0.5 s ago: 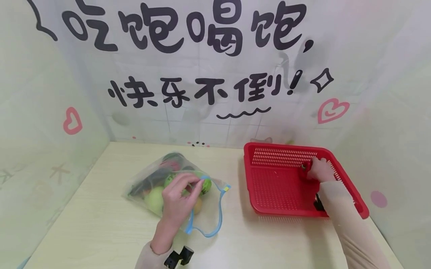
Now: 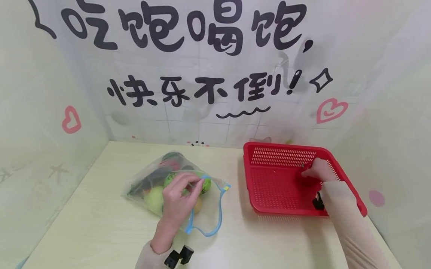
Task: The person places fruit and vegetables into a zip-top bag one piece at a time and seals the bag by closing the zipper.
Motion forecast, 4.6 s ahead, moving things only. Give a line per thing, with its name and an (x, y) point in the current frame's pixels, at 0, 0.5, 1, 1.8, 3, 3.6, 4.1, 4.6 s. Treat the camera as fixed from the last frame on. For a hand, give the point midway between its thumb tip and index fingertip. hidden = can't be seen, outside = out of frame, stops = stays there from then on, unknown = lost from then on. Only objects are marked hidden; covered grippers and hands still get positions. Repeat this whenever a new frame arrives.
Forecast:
red bell pepper: (308, 174) (288, 166) (250, 179) (201, 204) (198, 210) (183, 215) (174, 214) (173, 203)
clear zip-top bag of produce with blue zipper: (176, 192) (176, 191) (178, 190) (176, 191) (175, 191) (175, 199) (176, 193) (183, 183)
left hand: (196, 180) (197, 179) (198, 178) (198, 181) (182, 174) (170, 170) (166, 161) (187, 165)
right hand: (295, 172) (283, 164) (247, 178) (190, 202) (209, 188) (209, 187) (207, 169) (210, 157)

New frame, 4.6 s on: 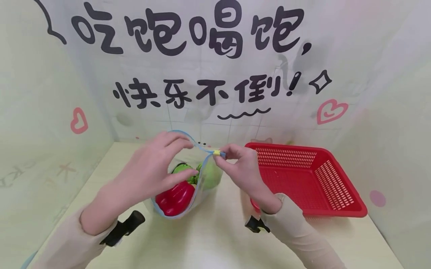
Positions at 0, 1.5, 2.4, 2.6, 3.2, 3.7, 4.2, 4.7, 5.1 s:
red bell pepper: (175, 198) (213, 160) (226, 158) stops
clear zip-top bag of produce with blue zipper: (185, 180) (216, 176) (217, 173) (217, 173) (220, 175) (218, 176) stops
left hand: (188, 163) (167, 136) (182, 127) (215, 124) (255, 136) (249, 137) (242, 137) (234, 137) (229, 137)
right hand: (210, 156) (262, 144) (255, 135) (255, 135) (254, 139) (253, 141) stops

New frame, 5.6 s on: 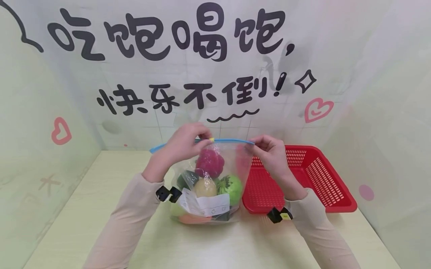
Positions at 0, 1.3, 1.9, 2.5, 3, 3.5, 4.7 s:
left hand: (206, 142) (175, 145) (157, 147) (150, 150) (176, 184) (184, 185) unknown
right hand: (241, 144) (243, 145) (245, 146) (245, 145) (245, 145) (226, 177) unknown

